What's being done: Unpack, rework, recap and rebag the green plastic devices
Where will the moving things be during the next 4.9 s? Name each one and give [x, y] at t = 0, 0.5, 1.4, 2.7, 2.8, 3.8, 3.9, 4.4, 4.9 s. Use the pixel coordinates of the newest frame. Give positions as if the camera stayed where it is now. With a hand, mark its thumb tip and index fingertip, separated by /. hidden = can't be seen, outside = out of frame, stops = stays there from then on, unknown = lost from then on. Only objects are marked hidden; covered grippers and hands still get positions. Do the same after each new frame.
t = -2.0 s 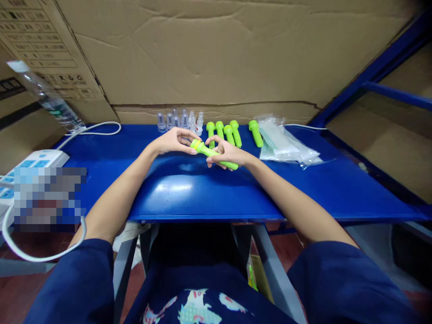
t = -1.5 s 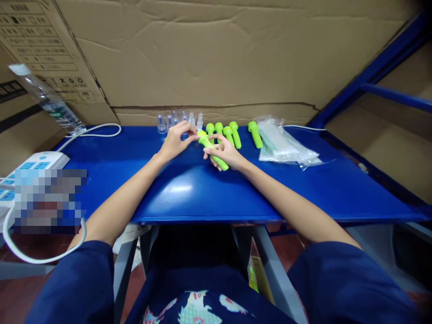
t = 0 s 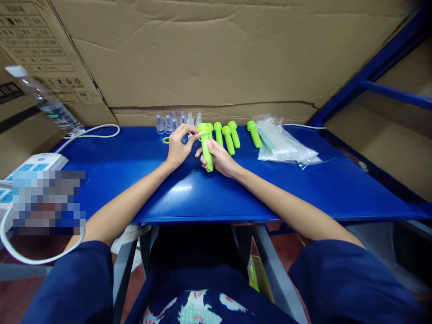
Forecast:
green plastic device: [207, 148] [207, 149] [209, 151] [214, 148] [214, 148] [216, 151] [216, 151] [213, 149] [244, 126]
yellow ring: [205, 131] [205, 133] [204, 137] [210, 132] [210, 132] [208, 136] [208, 137] [205, 137] [246, 114]
left hand: [203, 132]/[198, 135] [202, 134]/[198, 133] [202, 138]/[197, 137] [208, 134]/[203, 131] [208, 135]/[204, 132] [206, 136]/[200, 139] [206, 137]/[200, 140] [208, 137]/[209, 131] [186, 131]/[185, 129]
right hand: [202, 139]/[201, 143] [202, 141]/[202, 149] [201, 143]/[203, 151] [210, 130]/[207, 150] [209, 130]/[207, 150] [205, 136]/[208, 151] [206, 137]/[209, 151] [201, 147]/[208, 145] [240, 123]/[243, 126]

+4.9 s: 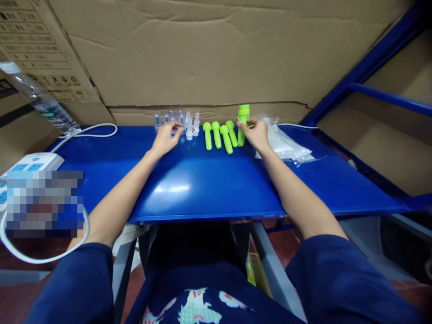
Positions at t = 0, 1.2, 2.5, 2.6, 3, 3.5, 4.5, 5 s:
green plastic device: [232, 133] [205, 143] [212, 155] [211, 153] [212, 151] [214, 157] [216, 149] [226, 151]
yellow ring: hidden [187, 133] [201, 136] [200, 134] [203, 134] [205, 145] [210, 133] [213, 135]
left hand: [184, 130]/[184, 128] [187, 126]/[188, 129] [201, 134]/[193, 138] [198, 133]/[192, 137] [199, 134]/[196, 137] [205, 142]/[200, 143] [192, 145]/[197, 138] [196, 151]/[204, 142]
right hand: [237, 122]/[241, 125] [204, 143]/[200, 140] [196, 153]/[195, 133] [195, 152]/[195, 132] [197, 148]/[202, 130] [206, 161]/[199, 136] [202, 149]/[205, 124] [210, 153]/[208, 156]

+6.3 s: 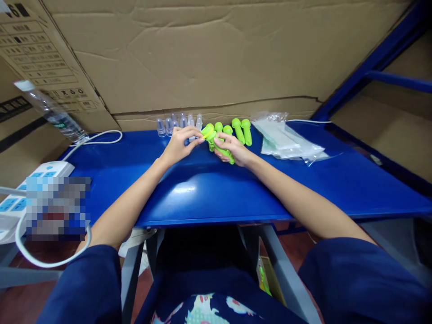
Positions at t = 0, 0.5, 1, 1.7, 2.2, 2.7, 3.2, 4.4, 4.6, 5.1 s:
green plastic device: [218, 144] [220, 147] [224, 144] [211, 148] [216, 152] [214, 152] [214, 151] [218, 143] [239, 125] [255, 135]
yellow ring: [210, 134] [211, 135] [217, 131] [205, 135] [207, 140] [206, 142] [205, 141] [211, 132] [235, 111] hidden
white nozzle cap: hidden hidden hidden hidden hidden hidden hidden [203, 121] [230, 97] hidden
left hand: [206, 140]/[203, 140] [208, 138]/[205, 142] [200, 141]/[205, 139] [204, 141]/[201, 129] [206, 145]/[206, 133] [206, 142]/[207, 138] [190, 126]/[197, 135] [201, 116]/[204, 113] [208, 123]/[210, 109] [227, 152]/[229, 141]
right hand: [212, 140]/[214, 142] [214, 137]/[211, 147] [222, 126]/[217, 148] [205, 144]/[207, 135] [204, 156]/[209, 135] [204, 154]/[210, 139] [203, 153]/[206, 138] [210, 142]/[215, 129] [231, 121]/[239, 109] [251, 133]/[258, 125]

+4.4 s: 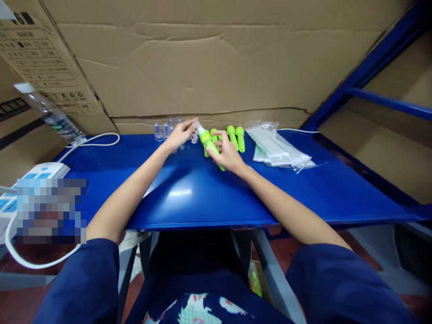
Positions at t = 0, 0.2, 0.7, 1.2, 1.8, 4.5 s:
green plastic device: [240, 139] [240, 139] [240, 139] [240, 139] [227, 131] [246, 138]
green plastic device: [213, 149] [232, 133] [246, 142] [241, 140] stops
yellow ring: [206, 139] [229, 119] hidden hidden hidden hidden
white nozzle cap: [199, 128] [224, 107] hidden hidden hidden hidden
left hand: [197, 123]/[200, 119] [204, 129]/[206, 116] [221, 158]/[224, 146] [206, 153]/[209, 143] [198, 133]/[196, 127] [233, 150]/[237, 151]
right hand: [205, 148]/[210, 135] [225, 128]/[233, 118] [245, 140]/[251, 133] [234, 138]/[240, 141] [227, 129]/[233, 138] [242, 135]/[247, 141]

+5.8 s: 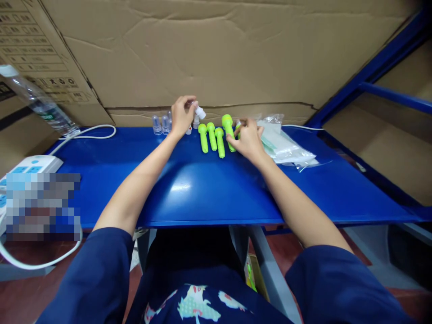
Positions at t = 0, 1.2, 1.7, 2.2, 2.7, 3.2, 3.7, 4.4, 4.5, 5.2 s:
green plastic device: [229, 132] [231, 136] [219, 136] stops
green plastic device: [220, 142] [220, 142] [217, 144] [211, 133] [214, 132] [225, 142] [216, 145] [214, 139] [211, 134] [206, 133]
white nozzle cap: [200, 112] [228, 120] [229, 125] stops
white nozzle cap: hidden hidden hidden [196, 114] [202, 112] [220, 125] stops
left hand: [200, 100]/[196, 101] [190, 123]/[197, 117] [191, 123]/[193, 126] [188, 103]/[191, 109] [193, 113]/[197, 107] [196, 122]/[201, 114] [198, 116]/[202, 113] [198, 102]/[197, 100] [194, 96]/[195, 95] [191, 94]/[192, 100]
right hand: [223, 133]/[230, 135] [228, 138]/[235, 139] [218, 143]/[227, 147] [220, 138]/[223, 136] [220, 138]/[222, 138] [226, 141]/[229, 142] [214, 142]/[215, 150] [215, 146]/[215, 136] [214, 144]/[214, 133] [210, 144]/[208, 134]

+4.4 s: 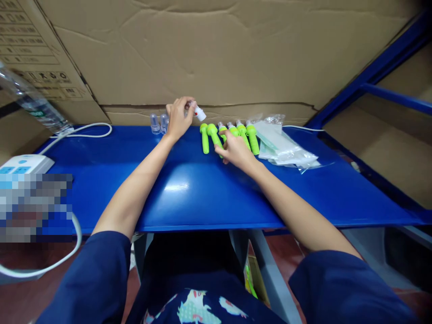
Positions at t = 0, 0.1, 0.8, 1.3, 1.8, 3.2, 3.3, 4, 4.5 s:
green plastic device: [216, 140] [213, 134] [209, 132] [218, 128] [214, 138] [216, 135] [216, 135] [216, 135] hidden
white nozzle cap: [199, 112] [199, 108] [192, 108] [209, 107] [210, 125] stops
white nozzle cap: hidden hidden [187, 121] hidden hidden [190, 115] [191, 114] [202, 125] [198, 124]
left hand: [199, 100]/[198, 99] [195, 94]/[196, 93] [192, 92]/[192, 98] [196, 107]/[196, 99] [193, 121]/[197, 108] [189, 110]/[191, 112] [190, 110]/[192, 110] [179, 120]/[182, 115] [179, 128]/[181, 118]
right hand: [216, 146]/[216, 136] [215, 144]/[215, 133] [211, 144]/[209, 133] [217, 138]/[219, 134] [211, 145]/[209, 138] [205, 150]/[204, 136] [206, 149]/[205, 135] [204, 142]/[211, 138] [198, 134]/[203, 125]

